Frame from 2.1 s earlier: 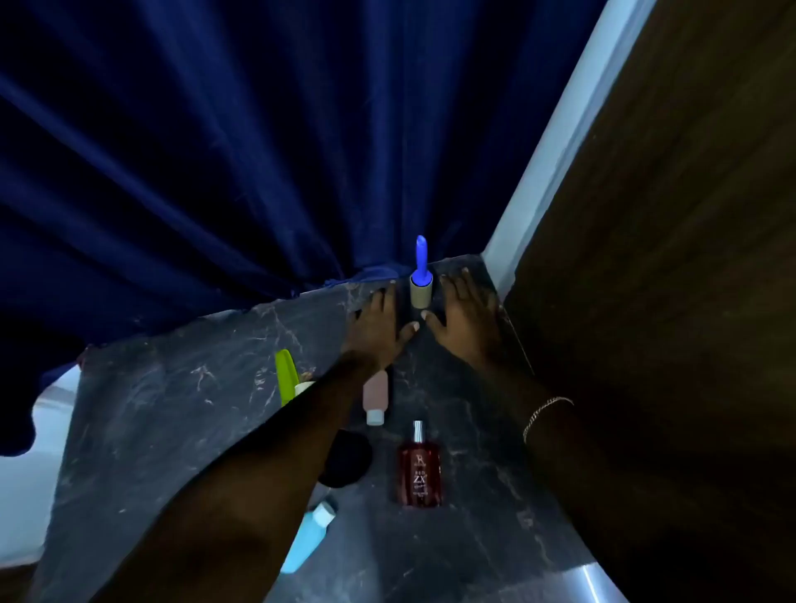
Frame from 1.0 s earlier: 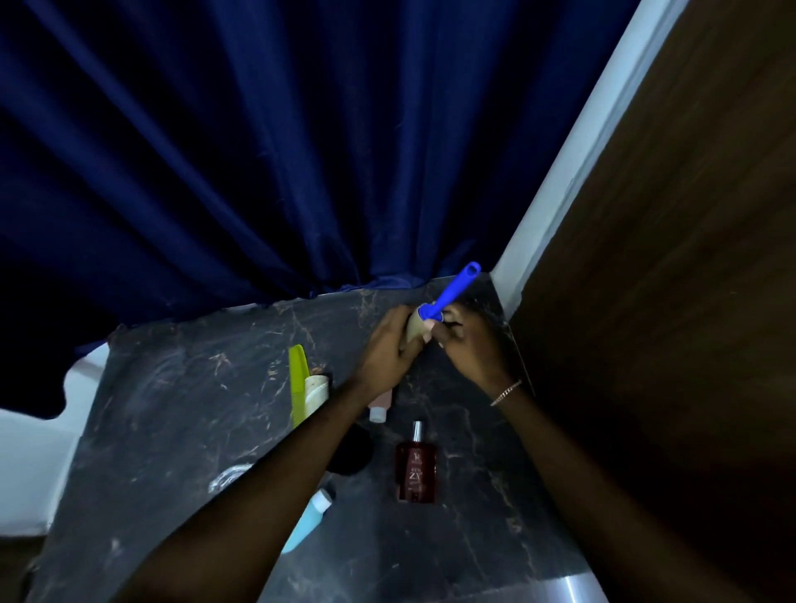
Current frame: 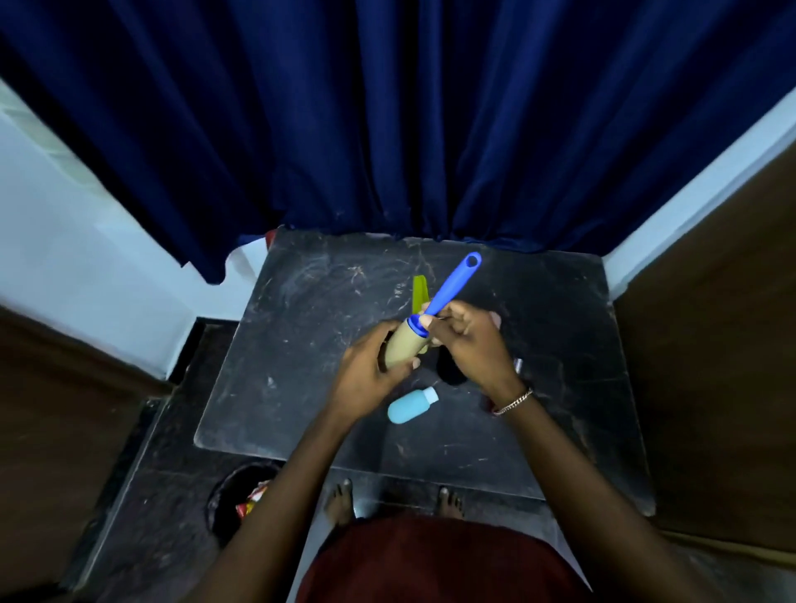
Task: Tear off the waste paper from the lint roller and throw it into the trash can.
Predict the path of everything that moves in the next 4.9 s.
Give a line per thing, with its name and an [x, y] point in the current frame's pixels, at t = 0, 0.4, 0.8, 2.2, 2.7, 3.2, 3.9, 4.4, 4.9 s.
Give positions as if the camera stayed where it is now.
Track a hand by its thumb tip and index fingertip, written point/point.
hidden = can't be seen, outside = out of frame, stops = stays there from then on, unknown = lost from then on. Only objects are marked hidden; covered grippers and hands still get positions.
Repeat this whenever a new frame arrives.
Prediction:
blue lint roller handle: [444, 296] [343, 304] [278, 306] [121, 419] [118, 435] [145, 444] [132, 445] [115, 429] [150, 381]
tan used paper roll: [403, 347] [319, 355] [264, 364] [185, 510] [222, 512] [247, 515] [276, 490] stops
left hand: [415, 362]/[407, 330] [318, 369]/[308, 338] [248, 378]/[239, 345] [141, 526]/[125, 506] [184, 519]/[174, 516] [215, 516]/[209, 524] [194, 535]/[180, 548] [167, 531]/[144, 533] [136, 473]/[106, 457]
right hand: [423, 320]/[421, 314] [330, 324]/[332, 321] [273, 319]/[273, 316] [129, 414]/[136, 416] [128, 432]/[126, 433] [149, 443]/[155, 442] [140, 444]/[141, 445] [128, 426]/[124, 427] [162, 379]/[155, 378]

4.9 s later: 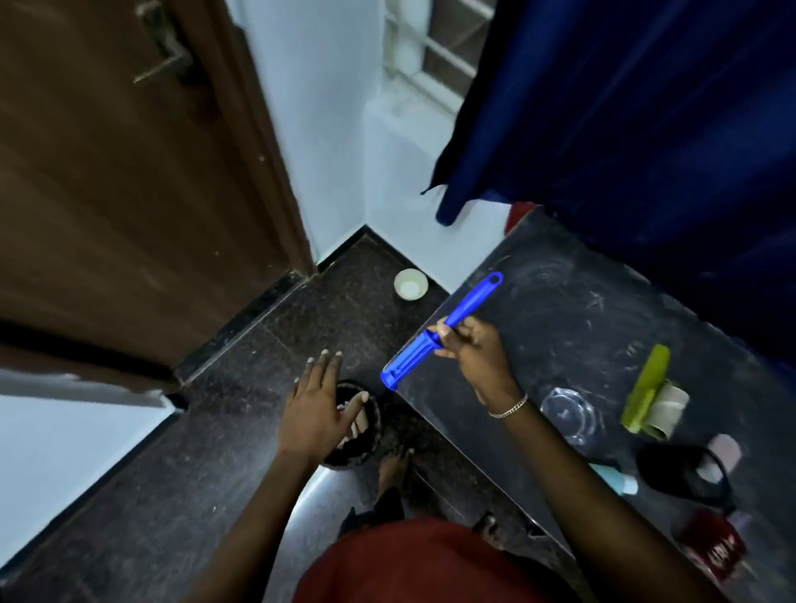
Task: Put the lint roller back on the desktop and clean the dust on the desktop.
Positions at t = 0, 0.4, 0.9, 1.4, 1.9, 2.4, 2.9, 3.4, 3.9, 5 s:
blue lint roller handle: [443, 331] [573, 357] outside outside outside outside outside outside outside outside
cream paper refill roll: [665, 412] [665, 412] [665, 412] [665, 412] [667, 409] [720, 406] [764, 439] [729, 418] [730, 404] [745, 416]
left hand: [365, 392]/[336, 353] [471, 386]/[452, 333] [648, 428]/[647, 369] [738, 434]/[732, 390] [711, 440]/[678, 408] [738, 434]/[730, 402] [786, 475]/outside [750, 455]/[775, 423] [757, 440]/[779, 406] [778, 453]/[793, 416]
right hand: [440, 328]/[437, 325] [571, 354]/[573, 350] outside outside outside outside outside outside outside outside

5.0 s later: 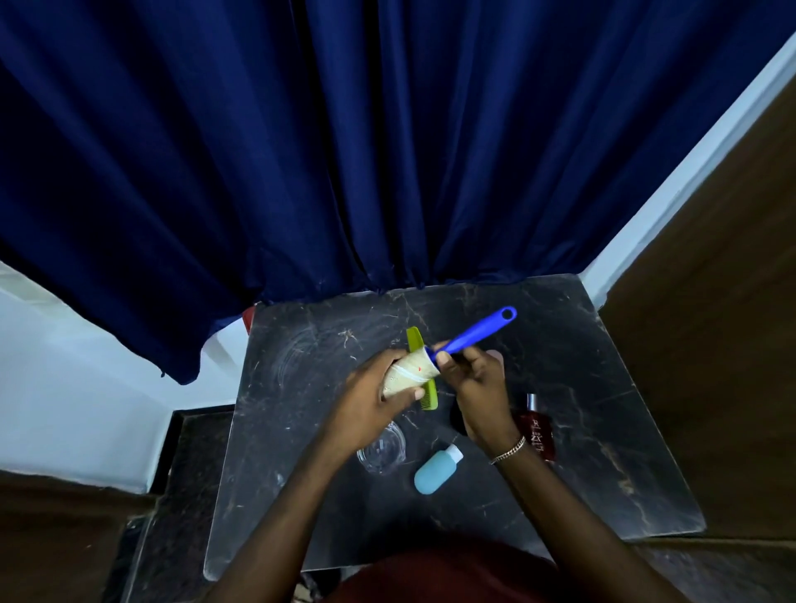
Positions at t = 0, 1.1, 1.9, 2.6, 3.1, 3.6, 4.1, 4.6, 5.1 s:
blue lint roller handle: [463, 341] [530, 319] [545, 301] [540, 328] [553, 322] [508, 346] [574, 309] [567, 309] [516, 326]
cream paper refill roll: [409, 373] [496, 361] [508, 322] [515, 312] [542, 302] [488, 330] [566, 289] [558, 289] [501, 306]
left hand: [422, 390]/[413, 358] [501, 378]/[496, 353] [509, 336]/[505, 315] [500, 330]/[498, 306] [466, 343]/[464, 320] [461, 350]/[454, 329] [456, 351]/[449, 328] [448, 351]/[439, 328] [444, 351]/[435, 327]
right hand: [439, 354]/[435, 354] [495, 366]/[499, 349] [573, 298]/[598, 290] [543, 332]/[545, 328] [553, 329]/[560, 325] [514, 355]/[516, 351] [568, 324]/[582, 314] [562, 324]/[577, 313] [515, 333]/[522, 329]

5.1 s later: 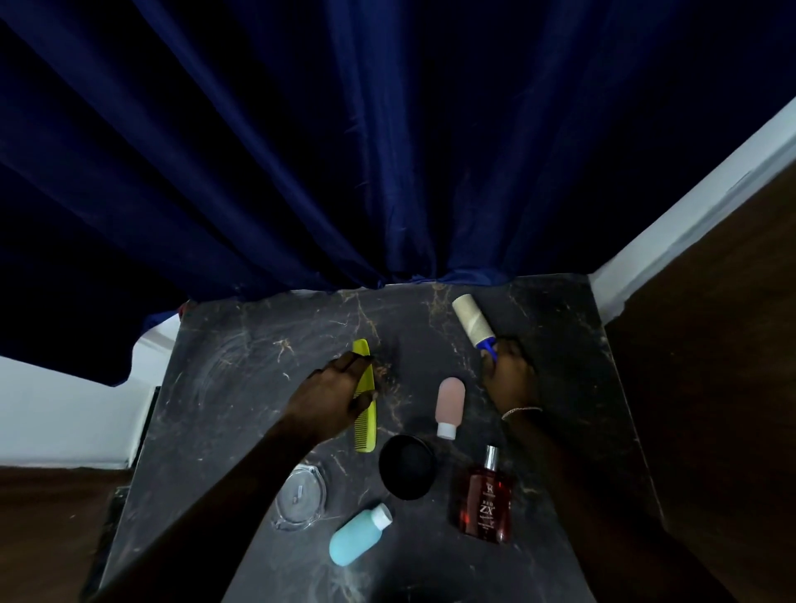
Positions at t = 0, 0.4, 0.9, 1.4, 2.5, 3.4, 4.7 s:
blue lint roller handle: [489, 348] [472, 360] [548, 337] [543, 338] [534, 330] [483, 351] [565, 333]
cream paper refill roll: [473, 320] [447, 332] [539, 305] [536, 308] [520, 302] [465, 322] [557, 301]
left hand: [372, 393]/[368, 356] [373, 397]/[369, 361] [378, 396]/[374, 362] [382, 400]/[377, 373] [383, 399]/[380, 373] [375, 395]/[374, 372] [381, 391]/[379, 366]
right hand: [486, 359]/[497, 352] [470, 368]/[479, 364] [545, 342]/[554, 349] [544, 345]/[555, 348] [533, 345]/[542, 343] [485, 362]/[491, 351] [564, 347]/[577, 343]

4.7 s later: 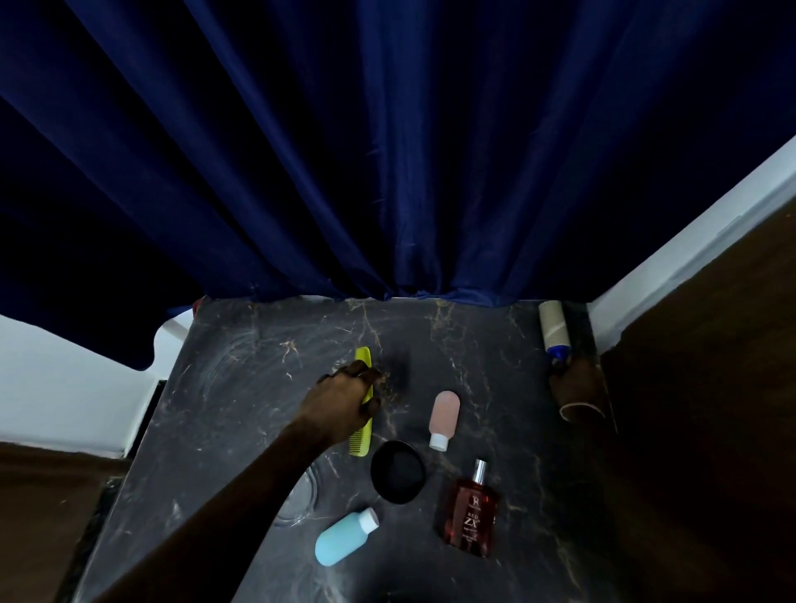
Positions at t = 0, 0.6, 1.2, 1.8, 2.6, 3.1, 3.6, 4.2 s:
blue lint roller handle: [560, 357] [453, 379] [474, 399] [504, 344] [535, 299] stops
cream paper refill roll: [553, 326] [438, 351] [434, 363] [472, 374] [519, 330] stops
left hand: [379, 396]/[379, 372] [395, 401]/[385, 349] [420, 382]/[441, 335] [482, 402]/[482, 366] [433, 384]/[424, 345] [419, 387]/[414, 358] [418, 395]/[413, 365] [396, 413]/[395, 380]
right hand: [558, 370]/[571, 368] [453, 389]/[460, 385] [467, 388]/[454, 396] [475, 389]/[482, 348] [508, 328]/[526, 319] [515, 319]/[529, 323] [503, 340]/[525, 323] [505, 369]/[557, 339]

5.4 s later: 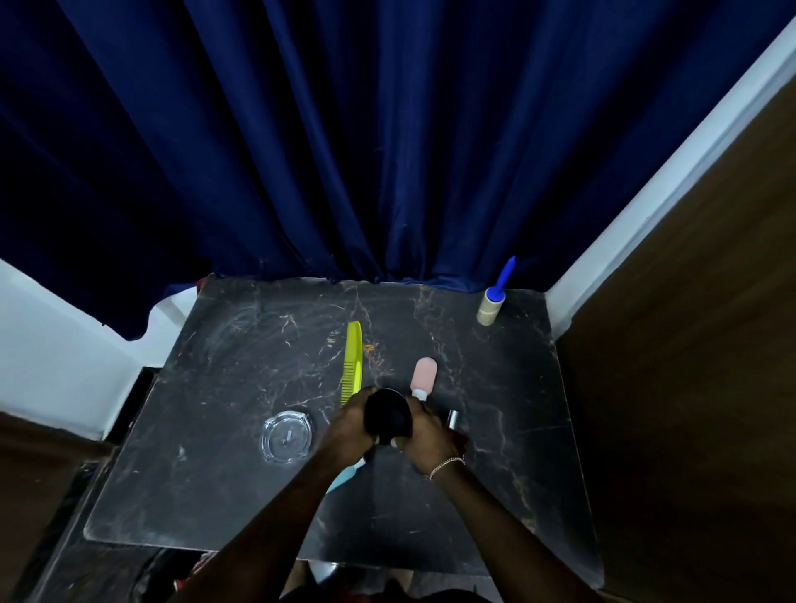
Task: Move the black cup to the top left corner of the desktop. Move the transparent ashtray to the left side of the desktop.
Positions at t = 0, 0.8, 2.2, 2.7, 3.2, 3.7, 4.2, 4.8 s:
black cup: [387, 415] [319, 343] [208, 289] [211, 294] stops
left hand: [374, 430]/[383, 395] [306, 365]/[307, 325] [193, 304]/[195, 267] [201, 309]/[199, 274] [195, 319]/[186, 279] [198, 355]/[181, 319] [261, 426]/[253, 389] [272, 450]/[266, 426]
right hand: [395, 442]/[399, 398] [333, 368]/[331, 327] [213, 304]/[223, 274] [211, 306]/[224, 279] [220, 313]/[235, 271] [242, 341]/[262, 305] [283, 411]/[306, 383] [303, 436]/[308, 417]

